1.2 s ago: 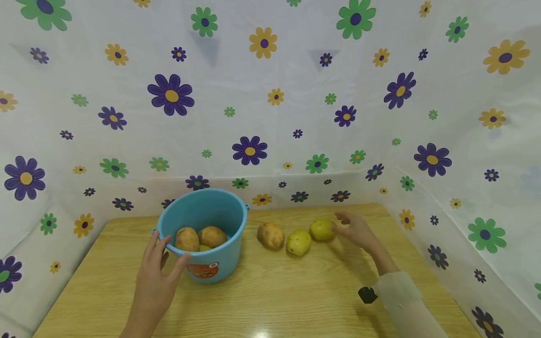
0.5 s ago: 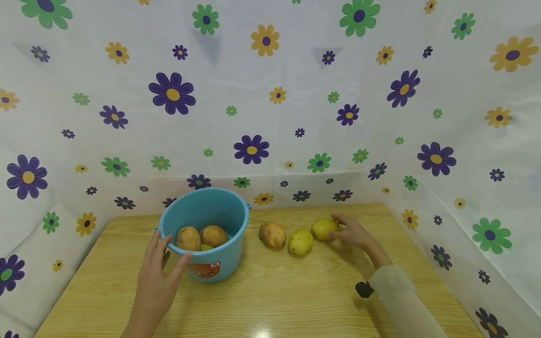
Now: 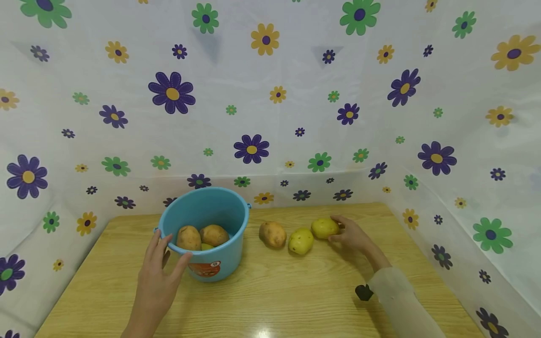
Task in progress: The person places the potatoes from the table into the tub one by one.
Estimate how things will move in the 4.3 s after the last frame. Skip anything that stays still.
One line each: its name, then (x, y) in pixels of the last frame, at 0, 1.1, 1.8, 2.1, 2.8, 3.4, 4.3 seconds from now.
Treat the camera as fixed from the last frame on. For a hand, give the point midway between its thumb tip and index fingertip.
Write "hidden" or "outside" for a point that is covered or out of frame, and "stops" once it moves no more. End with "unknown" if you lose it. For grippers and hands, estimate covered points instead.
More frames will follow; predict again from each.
yellow-green potato: (325, 228) (326, 228) (328, 225) (321, 225) (291, 221) (261, 214) (232, 212)
right hand: (329, 225) (329, 227) (331, 226) (325, 226) (295, 223) (267, 217) (239, 213)

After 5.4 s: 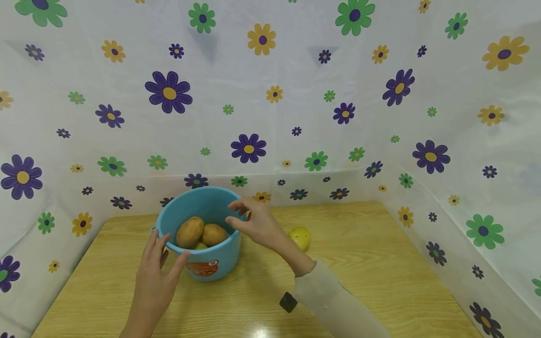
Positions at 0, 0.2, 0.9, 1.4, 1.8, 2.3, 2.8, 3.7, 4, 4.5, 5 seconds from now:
right hand: (232, 213) (236, 211) (256, 205) (273, 208) (289, 209) (300, 218) (307, 233) (305, 238) (304, 237) stops

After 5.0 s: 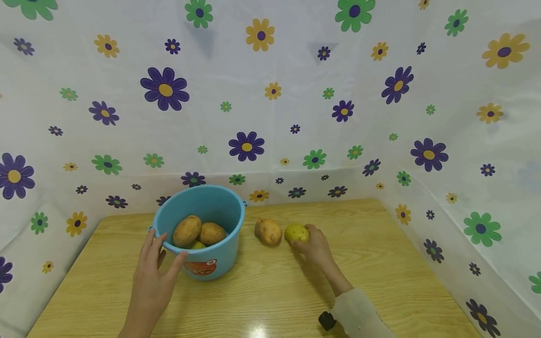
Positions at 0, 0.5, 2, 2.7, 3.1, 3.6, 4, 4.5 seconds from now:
yellow-green potato with dark spots: (297, 235) (299, 232) (295, 208) (267, 200) (249, 197) (230, 200) (222, 201) (220, 227)
right hand: (301, 232) (302, 230) (296, 208) (270, 199) (253, 197) (234, 200) (228, 199) (224, 197)

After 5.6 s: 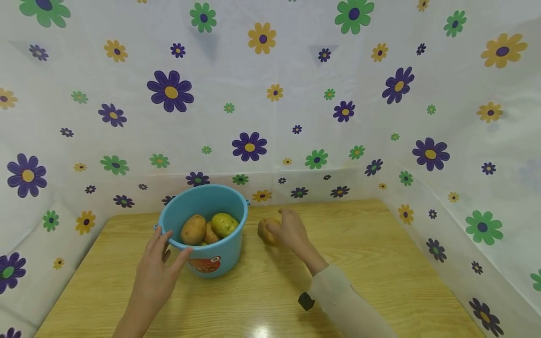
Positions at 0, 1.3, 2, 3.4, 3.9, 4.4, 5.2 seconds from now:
brown potato: (269, 231) (270, 230) (273, 231) (280, 232) (278, 225) (265, 210) (232, 203)
right hand: (274, 216) (275, 228) (278, 229) (284, 231) (283, 224) (270, 210) (238, 203)

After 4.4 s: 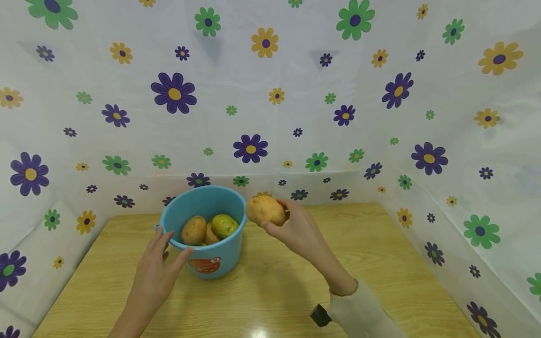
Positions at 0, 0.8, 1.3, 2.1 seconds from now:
brown potato: (265, 211) (234, 204) (218, 211) (207, 242)
right hand: (270, 211) (239, 204) (224, 211) (219, 219)

